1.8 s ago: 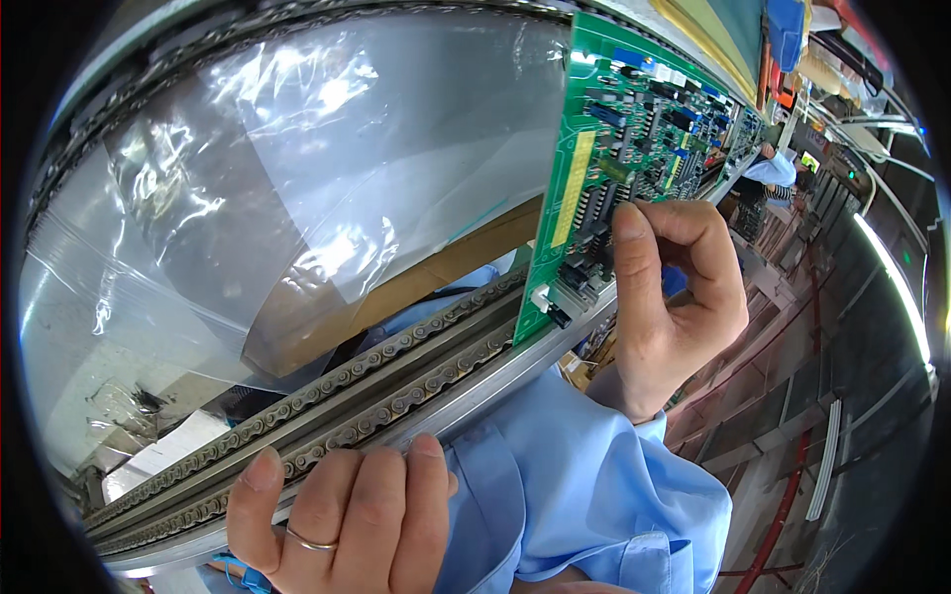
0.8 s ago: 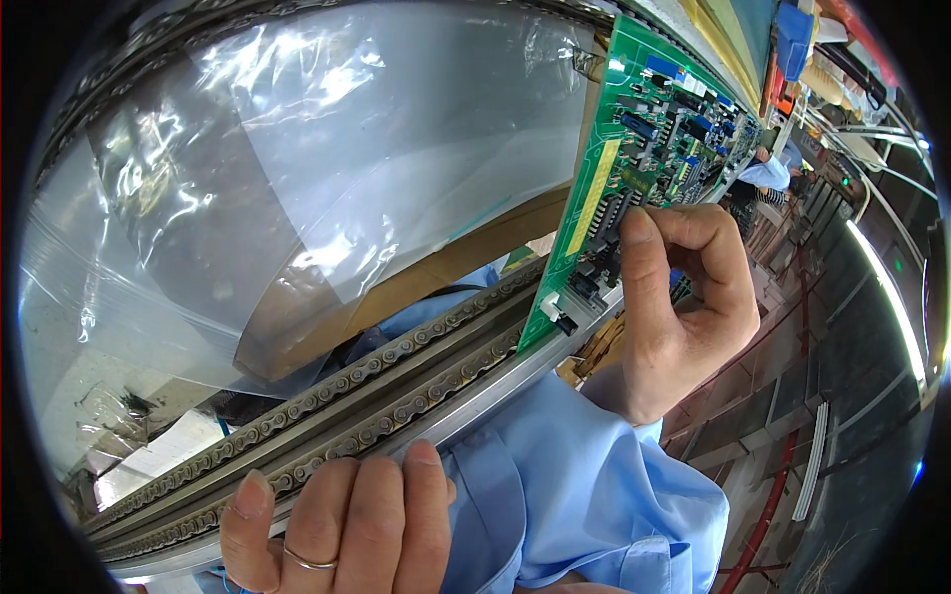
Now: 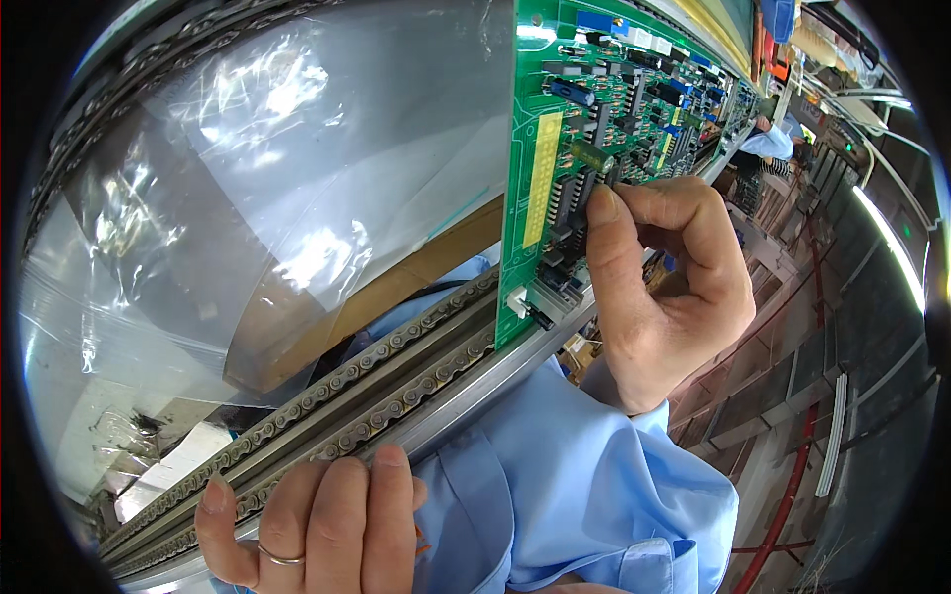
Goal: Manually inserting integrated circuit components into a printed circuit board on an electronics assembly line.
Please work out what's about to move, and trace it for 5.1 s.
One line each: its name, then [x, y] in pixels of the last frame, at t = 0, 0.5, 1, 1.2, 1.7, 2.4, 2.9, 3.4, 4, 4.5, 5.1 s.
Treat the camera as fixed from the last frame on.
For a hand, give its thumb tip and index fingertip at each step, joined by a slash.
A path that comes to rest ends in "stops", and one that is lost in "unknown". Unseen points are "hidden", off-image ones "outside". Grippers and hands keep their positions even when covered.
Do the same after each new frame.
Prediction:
black IC chip: [606, 181] [599, 189] [602, 198] [593, 204] [601, 211] [597, 188] [609, 202] [609, 201] [613, 193] [599, 192] [585, 167]
left hand: [426, 470]/[386, 447] [418, 469]/[381, 446] [419, 473]/[374, 439] [410, 483]/[366, 447] [402, 472]/[355, 442] [408, 461]/[365, 437] [401, 466]/[362, 440] [392, 463]/[355, 437] [407, 461]/[364, 436] [399, 456]/[357, 433] [356, 480]/[334, 445]
right hand: [592, 194]/[621, 212] [589, 201]/[616, 209] [585, 207]/[614, 210] [580, 218]/[606, 224] [580, 220]/[609, 223] [586, 206]/[618, 217] [598, 215]/[618, 212] [599, 214]/[617, 211] [607, 211]/[627, 208] [598, 207]/[619, 206] [593, 184]/[612, 186]

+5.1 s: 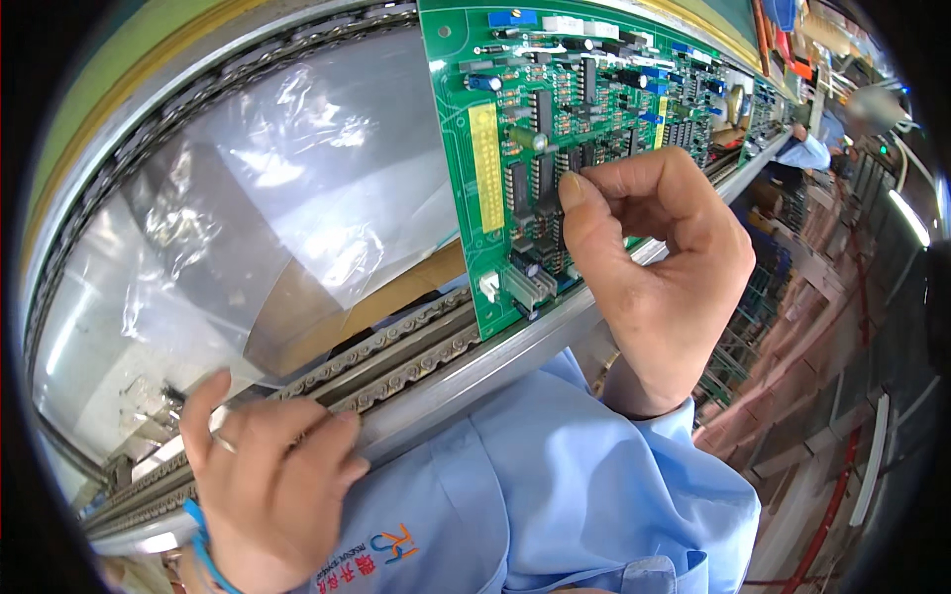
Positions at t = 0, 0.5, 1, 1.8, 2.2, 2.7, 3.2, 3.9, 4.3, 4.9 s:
green circuit board panel: [602, 126] [620, 132] [615, 128] [609, 131] [612, 126] [618, 121] [621, 126] [615, 129] [616, 130] [621, 134]
left hand: [351, 460]/[332, 422] [512, 207]/[467, 219] [504, 218]/[473, 219] [498, 229]/[469, 226] [490, 231]/[470, 228] [490, 232]/[484, 215] [486, 235]/[490, 213] [483, 234]/[482, 215] [485, 237]/[479, 220] [486, 236]/[478, 223]
right hand: [574, 184]/[593, 185] [575, 180]/[591, 188] [574, 187]/[594, 194] [572, 180]/[595, 192] [587, 186]/[608, 197] [590, 185]/[615, 199] [596, 190]/[616, 191] [582, 184]/[602, 186] stops

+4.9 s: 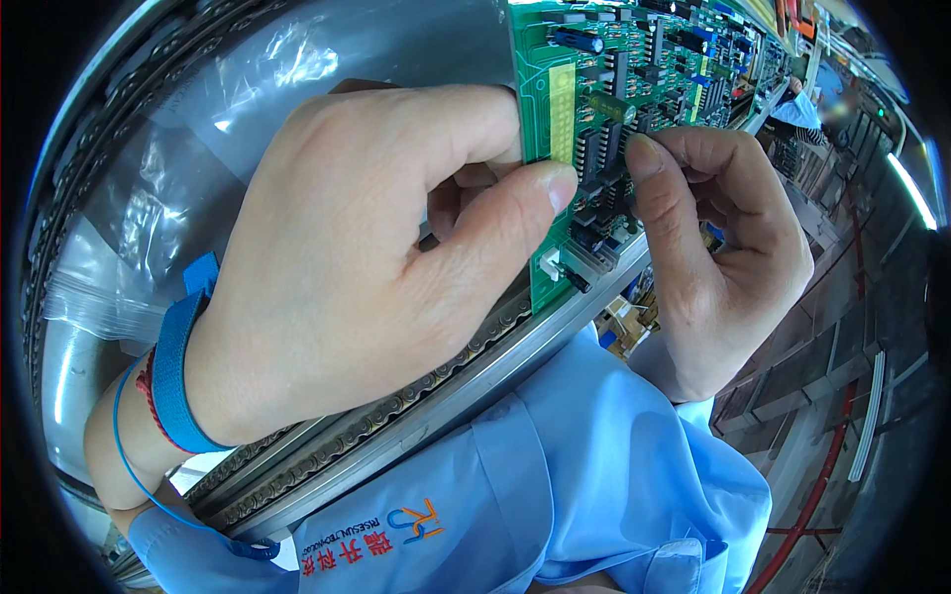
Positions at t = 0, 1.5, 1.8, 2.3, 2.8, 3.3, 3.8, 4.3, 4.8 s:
green circuit board panel: [661, 86] [654, 91] [655, 90] [660, 91] [664, 88] [656, 137] [458, 164] [436, 140] [411, 199]
black IC chip: [632, 137] [619, 142] [619, 141] [625, 138] [633, 136] [601, 159] [303, 244] [272, 260] [239, 279]
left hand: [535, 196]/[518, 181] [549, 202]/[529, 177] [548, 203]/[521, 182] [566, 194]/[534, 179] [557, 199]/[523, 188] [572, 189]/[584, 177] [268, 291]/[267, 226] [213, 306]/[283, 191] [127, 399]/[193, 348]
right hand: [632, 146]/[650, 148] [621, 153]/[645, 151] [618, 157]/[638, 152] [626, 153]/[643, 153] [639, 150]/[650, 147] [722, 181]/[727, 164] [525, 258]/[555, 236] [475, 232]/[508, 193] [470, 356]/[523, 329]

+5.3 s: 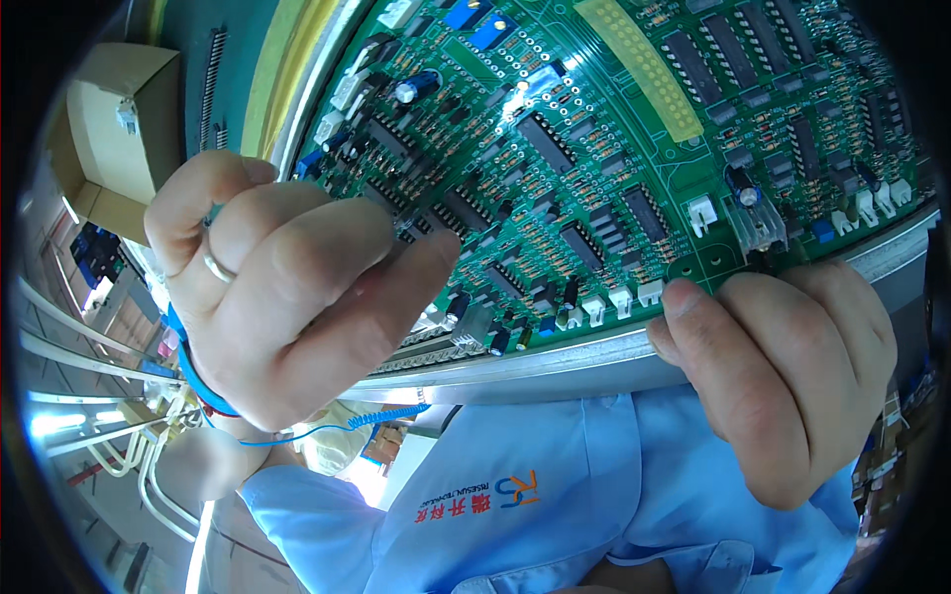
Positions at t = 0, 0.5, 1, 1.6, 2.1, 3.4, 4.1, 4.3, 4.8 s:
green circuit board panel: [646, 163] [659, 113] [664, 82] [652, 66] [652, 66] hidden hidden hidden hidden
black IC chip: [443, 220] [481, 187] [494, 164] [508, 138] [508, 138] hidden hidden hidden hidden
left hand: [403, 285]/[437, 254] [396, 216]/[447, 167] [439, 195]/[491, 150] [381, 241]/[381, 191] [384, 206]/[373, 181] [567, 70]/[583, 36] [489, 177]/[491, 153] [488, 180]/[490, 153] [499, 183]/[501, 150]
right hand: [692, 302]/[732, 286] [713, 259]/[731, 235] [713, 239]/[737, 218] [850, 121]/[860, 104] [861, 126]/[870, 127] [829, 141]/[829, 112] [849, 89]/[843, 72] [850, 94]/[849, 75] [859, 114]/[852, 86]

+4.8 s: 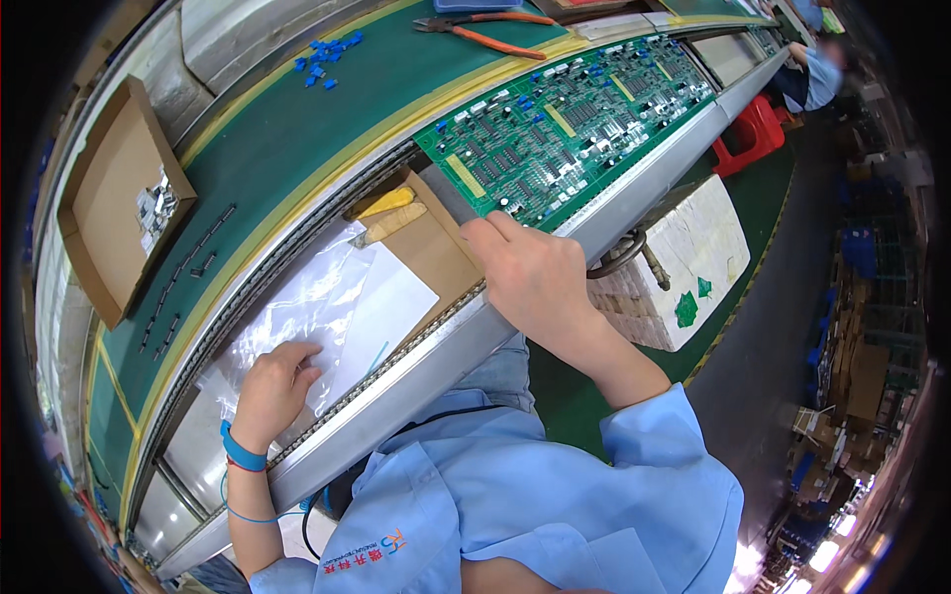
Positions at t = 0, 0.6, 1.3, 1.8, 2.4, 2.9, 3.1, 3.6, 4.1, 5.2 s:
green circuit board panel: [542, 141] [612, 103] [696, 78] hidden hidden hidden hidden hidden [707, 54] [707, 54]
left hand: [315, 375]/[315, 354] [319, 378]/[320, 357] [337, 346]/[328, 334] [316, 365]/[306, 352] [321, 353]/[310, 344] [322, 349]/[310, 341] [325, 353]/[315, 346] [323, 352]/[312, 345] [324, 357]/[313, 349] [318, 381]/[311, 368]
right hand: [495, 251]/[477, 240] [574, 192]/[562, 176] [635, 105]/[654, 91] [679, 80]/[686, 78] [458, 56]/[450, 49] [365, 119]/[360, 114] [366, 118]/[363, 112] [364, 124]/[362, 118] [372, 131]/[364, 126] [356, 153]/[351, 146]

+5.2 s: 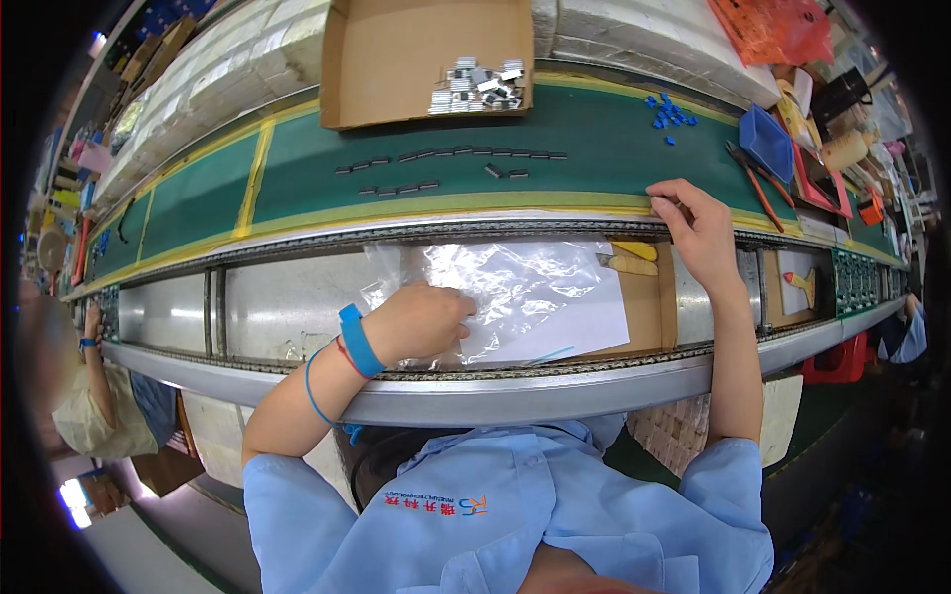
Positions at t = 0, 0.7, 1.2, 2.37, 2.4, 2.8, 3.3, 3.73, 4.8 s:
green circuit board panel: [107, 312] [107, 312] [107, 312] [107, 312] [107, 312] [217, 317] [287, 304] [505, 298] [512, 300]
small blue trimmer components: hidden hidden [663, 117] [664, 110] [667, 111] [657, 113] [700, 134] [691, 140] [643, 257]
left hand: [463, 335]/[461, 319] [460, 333]/[460, 317] [463, 332]/[465, 315] [438, 294]/[438, 267] [416, 281]/[416, 248] [153, 315]/[156, 328] [208, 303]/[209, 318] [378, 275]/[358, 269] [399, 83]/[391, 77]
right hand: [658, 200]/[653, 191] [661, 144]/[667, 133] [667, 131]/[664, 120] [669, 122]/[668, 115] [669, 122]/[669, 116] [654, 125]/[658, 122] [705, 124]/[693, 119] [696, 134]/[687, 126] [647, 252]/[640, 230]

